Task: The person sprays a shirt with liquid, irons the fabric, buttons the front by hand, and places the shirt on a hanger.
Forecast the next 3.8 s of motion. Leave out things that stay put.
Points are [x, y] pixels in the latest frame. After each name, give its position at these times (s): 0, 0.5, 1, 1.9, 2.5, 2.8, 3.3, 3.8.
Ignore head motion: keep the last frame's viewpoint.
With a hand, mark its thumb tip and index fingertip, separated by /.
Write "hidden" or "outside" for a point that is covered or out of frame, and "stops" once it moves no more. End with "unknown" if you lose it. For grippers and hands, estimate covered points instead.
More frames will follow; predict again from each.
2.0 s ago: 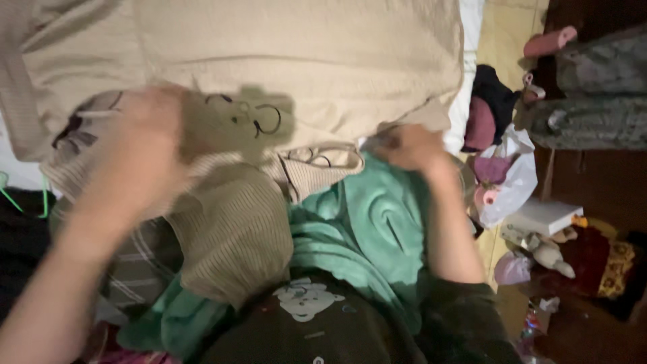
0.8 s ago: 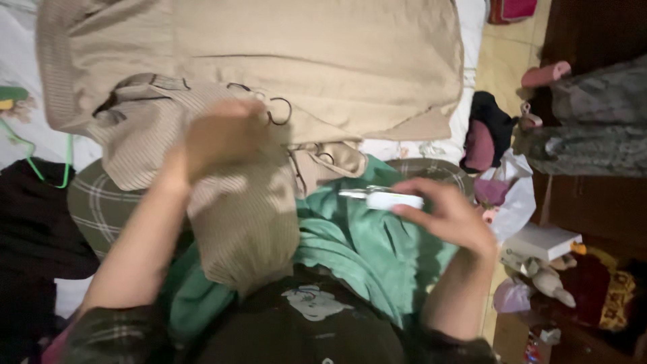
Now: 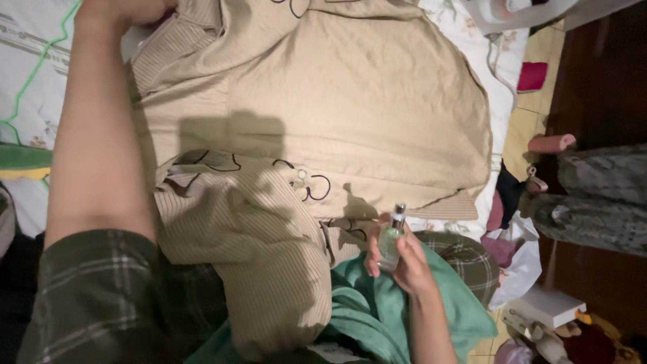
beige striped shirt with flower embroidery: hidden hidden [299, 144] [317, 145] [297, 137] [297, 137] [293, 136] [290, 136]
small clear green spray bottle: [390, 243] [384, 231] [401, 228] [499, 162] [490, 129] [424, 96] [449, 117] [473, 137]
right hand: [403, 238]/[379, 225] [396, 224]/[377, 220] [419, 218]/[417, 181] [487, 158]/[520, 139] [479, 122]/[520, 97] [412, 96]/[438, 62] [304, 101]/[294, 65] [463, 139]/[489, 112]

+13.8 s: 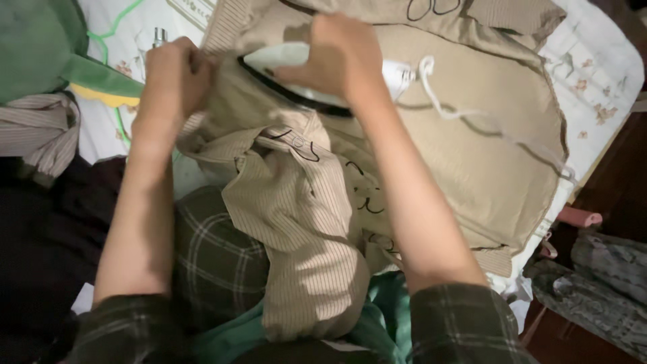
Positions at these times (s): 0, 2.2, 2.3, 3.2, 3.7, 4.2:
white electric iron: [323, 79] hidden [418, 85] [471, 154] [503, 170] [535, 186]
left hand: [211, 59]/[198, 61] [283, 90]/[259, 43] [283, 84]/[261, 40] [334, 96]/[328, 49] [341, 98]/[328, 54] [388, 124]/[379, 74]

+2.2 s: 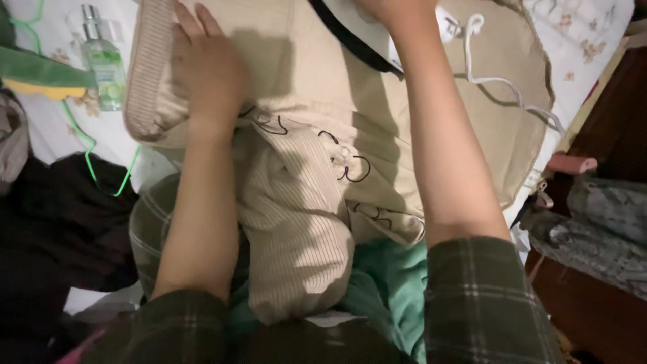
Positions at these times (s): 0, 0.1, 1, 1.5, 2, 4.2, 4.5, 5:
white electric iron: hidden [374, 37] [439, 105] [474, 117] [509, 130] [624, 30] [617, 36] [622, 17]
left hand: [233, 61]/[195, 11] [231, 55]/[196, 7] [286, 61]/[270, 8] [294, 62]/[271, 14] [346, 83]/[328, 29] [350, 96]/[328, 41] [350, 95]/[329, 40] [343, 91]/[325, 31]

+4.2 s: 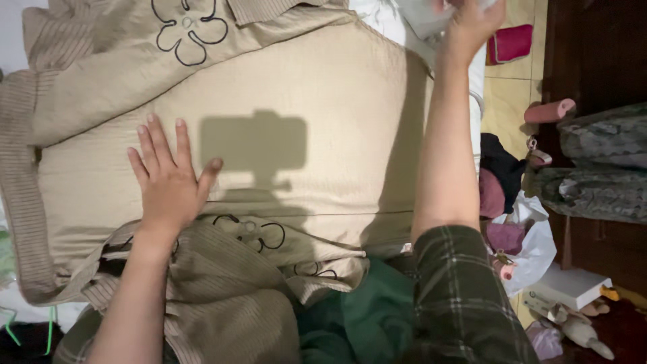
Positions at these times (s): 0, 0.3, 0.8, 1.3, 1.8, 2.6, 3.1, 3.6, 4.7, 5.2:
beige striped shirt with flower embroidery: [248, 177] [248, 177] [248, 177] [232, 171] [236, 175] [238, 167] [242, 166] [239, 168] [218, 157] [211, 157]
white electric iron: [440, 14] [439, 19] [422, 7] stops
left hand: [218, 163]/[177, 122] [218, 162]/[176, 121] [206, 162]/[162, 118] outside [18, 206]/[40, 199] [157, 71]/[165, 60] unknown
right hand: outside outside [390, 26]/[434, 13] [279, 7]/[285, 19] [419, 156]/[418, 155] [349, 60]/[350, 53] [344, 9]/[349, 14] [335, 11]/[341, 9] [243, 106]/[250, 66] [163, 84]/[176, 37]

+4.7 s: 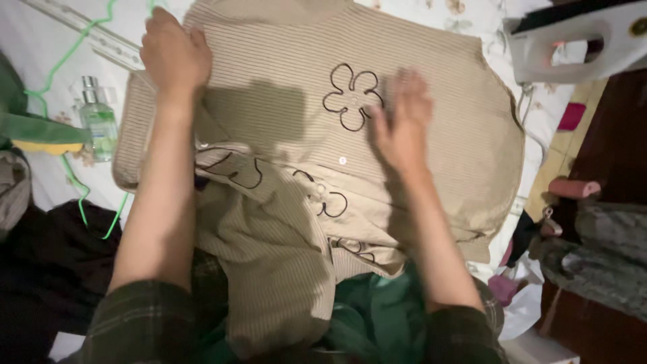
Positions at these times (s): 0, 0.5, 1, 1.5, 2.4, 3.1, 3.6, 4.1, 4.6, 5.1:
small clear green spray bottle: [98, 123] [98, 123] [98, 123] [98, 123] [98, 123] [98, 123] [101, 145] [138, 103] [284, 170] [315, 146]
left hand: [199, 35]/[169, 23] [200, 31]/[172, 38] [267, 49]/[210, 11] [251, 87]/[221, 48] [219, 152]/[210, 145] [279, 56]/[218, 33] [138, 78]/[125, 73] [188, 100]/[164, 76] [277, 137]/[284, 129] [260, 152]/[244, 137]
right hand: [374, 109]/[398, 74] [309, 65]/[337, 26] [322, 86]/[346, 52] [461, 142]/[489, 129] [430, 155]/[454, 132] [437, 93]/[471, 70] [447, 126]/[467, 120] [314, 178]/[316, 152] [290, 153]/[293, 115] [347, 109]/[319, 119]

